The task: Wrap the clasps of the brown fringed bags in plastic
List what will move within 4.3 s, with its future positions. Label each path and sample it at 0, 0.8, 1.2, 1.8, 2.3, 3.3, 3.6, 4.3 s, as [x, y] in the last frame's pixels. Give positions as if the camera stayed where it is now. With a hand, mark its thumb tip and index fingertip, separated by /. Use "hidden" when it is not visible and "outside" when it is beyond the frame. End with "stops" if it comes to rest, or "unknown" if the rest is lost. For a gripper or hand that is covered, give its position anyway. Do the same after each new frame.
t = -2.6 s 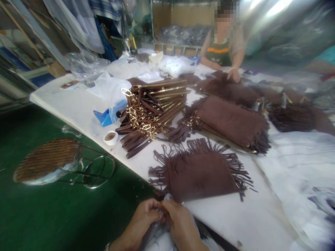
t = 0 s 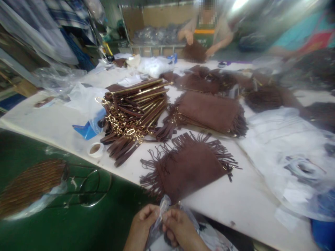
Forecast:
left hand: [160, 209]/[160, 216] [160, 211]/[160, 210] [162, 209]/[161, 211] [165, 212]/[165, 217] [161, 214]/[163, 218] [160, 211]/[158, 224] [163, 222]/[163, 226] [171, 220]/[172, 228]
right hand: [162, 213]/[164, 226] [159, 210]/[161, 214] [163, 207]/[163, 213] [163, 210]/[163, 212] [164, 210]/[164, 213] [161, 214]/[163, 215] [163, 215]/[164, 215] [165, 211]/[164, 211]

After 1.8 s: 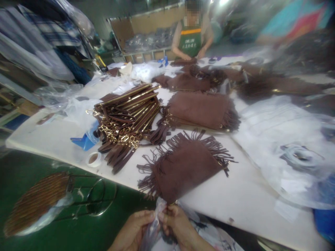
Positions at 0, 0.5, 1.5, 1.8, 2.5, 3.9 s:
left hand: [158, 215]/[160, 219] [156, 217]/[158, 220] [155, 214]/[154, 227] [158, 224]/[158, 229] [163, 222]/[166, 230] [162, 217]/[162, 220]
right hand: [158, 212]/[160, 215] [159, 213]/[161, 216] [157, 217]/[159, 218] [158, 218]/[160, 217] [159, 213]/[160, 214] [168, 221]/[166, 211]

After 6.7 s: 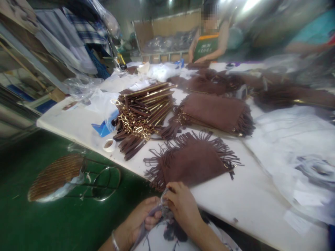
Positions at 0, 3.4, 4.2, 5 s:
stack of brown fringed bags: [215, 114] [214, 113] [210, 118] [190, 137]
left hand: [162, 204]/[162, 206] [184, 149]/[185, 150] [181, 120]/[183, 115] unknown
right hand: [168, 200]/[165, 200] [243, 119]/[240, 118] [209, 101]/[206, 99] [192, 127]/[197, 131]

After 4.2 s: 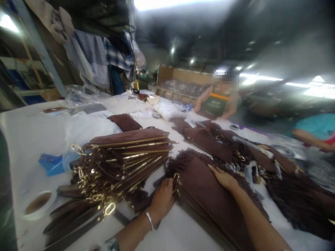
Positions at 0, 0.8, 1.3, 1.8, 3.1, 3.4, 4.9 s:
stack of brown fringed bags: [209, 199] [175, 249] outside outside outside outside outside
right hand: [212, 173]/[209, 167] [181, 244]/[189, 241] outside outside [184, 237]/[188, 248] [182, 237]/[189, 249] unknown

